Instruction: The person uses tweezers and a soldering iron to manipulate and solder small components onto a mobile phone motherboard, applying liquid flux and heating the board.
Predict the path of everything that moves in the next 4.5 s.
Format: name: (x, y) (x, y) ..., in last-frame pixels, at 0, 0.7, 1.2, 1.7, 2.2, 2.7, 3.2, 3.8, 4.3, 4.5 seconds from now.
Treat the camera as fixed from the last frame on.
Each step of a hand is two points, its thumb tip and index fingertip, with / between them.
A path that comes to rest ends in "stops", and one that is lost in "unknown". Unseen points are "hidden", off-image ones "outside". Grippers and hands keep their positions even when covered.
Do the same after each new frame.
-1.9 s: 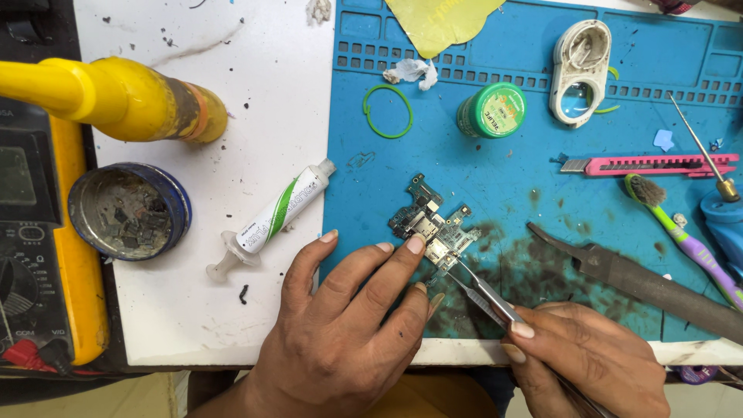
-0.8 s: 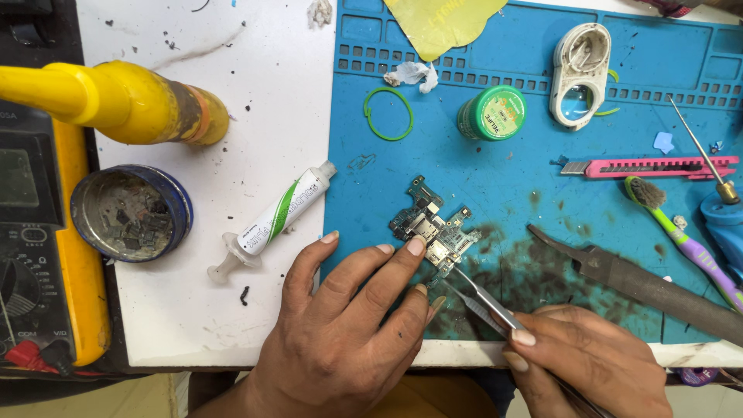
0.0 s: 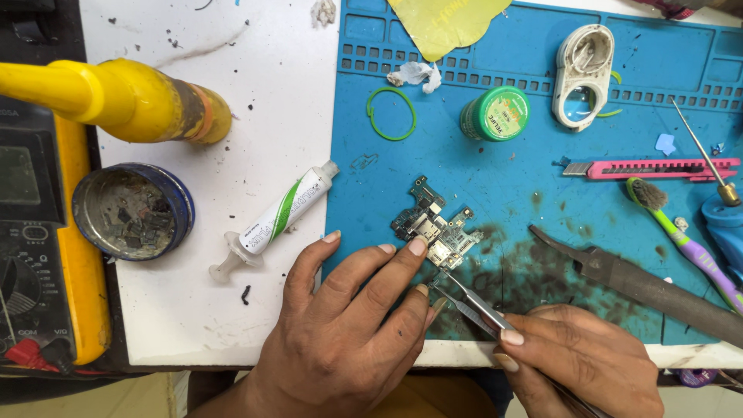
metal tweezers: (497, 324) (584, 283) (569, 193) stops
green soldering iron: hidden hidden outside outside (567, 413) (522, 391) (519, 387) stops
left hand: (425, 317)/(416, 294) (432, 323)/(423, 297) (445, 393)/(442, 368) (418, 393)/(410, 371) (413, 350)/(415, 312) (413, 329)/(406, 308) stops
right hand: (497, 345)/(510, 325) (546, 304)/(622, 271) outside unknown

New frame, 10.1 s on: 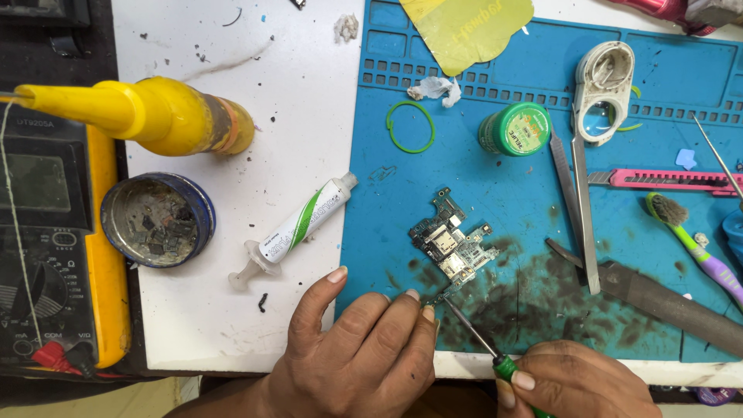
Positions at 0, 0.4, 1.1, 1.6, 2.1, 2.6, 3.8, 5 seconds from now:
green soldering iron: (526, 391) (527, 392) (524, 392) (524, 392) (524, 391) (523, 391) outside outside
phone motherboard: (449, 245) (450, 245) (449, 244) (449, 244) (449, 244) (449, 244) outside outside
left hand: (418, 336)/(421, 316) (419, 338)/(421, 314) (417, 339)/(422, 314) (417, 337)/(423, 315) (418, 338)/(424, 316) (417, 339)/(422, 315) (430, 366)/(442, 367) outside/(517, 408)
right hand: (501, 376)/(513, 356) (502, 383)/(515, 355) (500, 382)/(516, 358) (507, 392)/(512, 360) (507, 391)/(513, 359) (504, 390)/(511, 360) (544, 389)/(574, 382) outside

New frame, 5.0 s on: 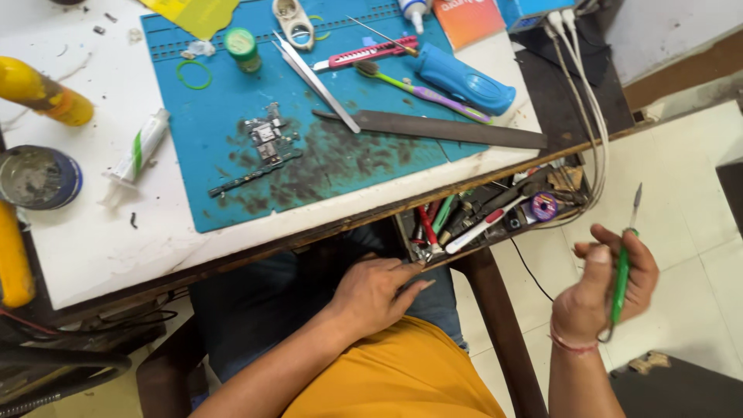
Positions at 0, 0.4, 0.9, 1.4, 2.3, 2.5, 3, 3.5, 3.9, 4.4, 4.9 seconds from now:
green soldering iron: (623, 269) (568, 284) (596, 291) (564, 274) (592, 233) (590, 234) (581, 192) (592, 163) (586, 177) (583, 224) (560, 208)
wooden tool drawer: (493, 215) (523, 231) (561, 243) (561, 243) (553, 253) (570, 254) (559, 205) (584, 172) (587, 177) (566, 210) (472, 203)
black phone with round ring holder: hidden hidden (524, 206) (559, 236) (597, 157) stops
left hand: (424, 287)/(422, 270) (457, 281)/(451, 237) (504, 241)/(479, 171) (505, 278)/(507, 213) (431, 291)/(429, 270) (433, 294)/(435, 266) (409, 295)/(420, 227) (421, 263)/(433, 199) (436, 240)/(442, 190) (441, 249)/(439, 227) (410, 278)/(401, 271)
right hand: (601, 251)/(621, 240) (532, 263)/(585, 245) (557, 275)/(611, 258) (529, 255)/(578, 234) (563, 221)/(613, 202) (565, 220)/(616, 197) (547, 184)/(612, 158) (556, 155)/(626, 124) (554, 164)/(627, 140) (550, 202)/(615, 184) (528, 192)/(577, 177)

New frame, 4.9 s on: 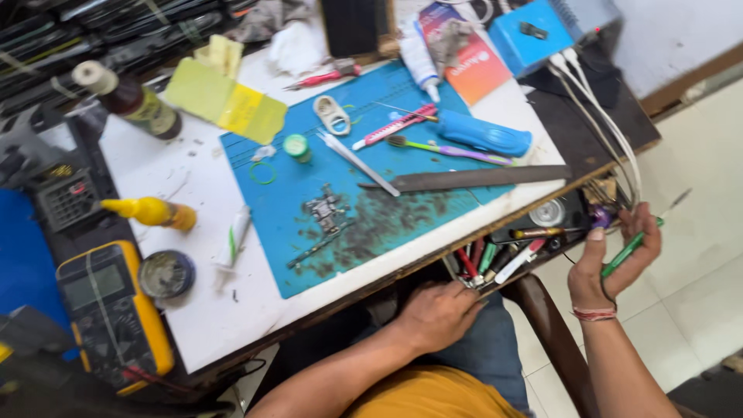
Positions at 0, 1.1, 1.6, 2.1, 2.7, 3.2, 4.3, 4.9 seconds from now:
green soldering iron: (628, 250) (592, 299) (562, 282) (506, 241) (494, 230) (512, 219) hidden hidden
small black and red wire spool: hidden hidden hidden hidden hidden hidden (88, 96) (230, 240)
wooden tool drawer: (528, 238) (535, 262) (507, 312) (448, 272) hidden hidden hidden hidden
left hand: (479, 309)/(470, 302) (482, 314)/(477, 311) (469, 350)/(472, 337) (430, 327)/(433, 292) (98, 130)/(115, 125) (159, 91)/(151, 71) (95, 104)/(97, 105) (231, 263)/(201, 253)
right hand: (594, 234)/(642, 220) (557, 281)/(607, 264) (524, 266)/(585, 244) (481, 232)/(518, 210) (470, 229)/(502, 202) (458, 214)/(483, 187) (436, 214)/(448, 190) (371, 230)/(378, 204)

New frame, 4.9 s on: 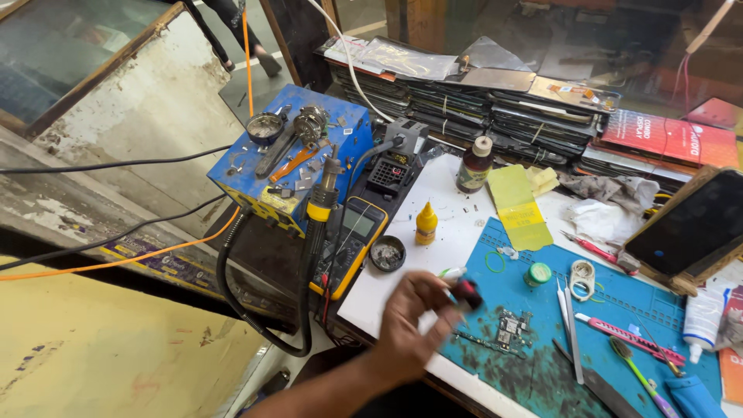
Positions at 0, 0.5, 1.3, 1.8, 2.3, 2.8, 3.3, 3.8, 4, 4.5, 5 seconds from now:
green soldering iron: hidden (592, 410) (601, 368) (577, 375) (569, 357) (577, 371) (610, 386) (590, 374) (593, 377) (615, 366) (622, 415)
small black and red wire spool: (466, 294) (513, 331) (495, 332) (493, 330) (480, 323) (487, 331) (501, 319) (513, 335) (507, 341) (481, 329) (488, 308)
left hand: (452, 308)/(440, 284) (496, 333)/(514, 321) (487, 340)/(500, 325) (483, 337)/(495, 321) (469, 330)/(476, 317) (480, 348)/(485, 319) (498, 343)/(502, 301) (504, 353)/(510, 314) (501, 357)/(508, 321) (478, 349)/(481, 317) (485, 335)/(490, 299)
right hand: (542, 376)/(576, 366) (534, 382)/(580, 370) (559, 360)/(581, 341) (534, 354)/(557, 342) (560, 377)/(571, 355) (587, 371)/(584, 372) (574, 373)/(595, 364) (551, 366)/(576, 352) (547, 358)/(566, 356) (579, 359)/(595, 358) (583, 381)/(608, 391)

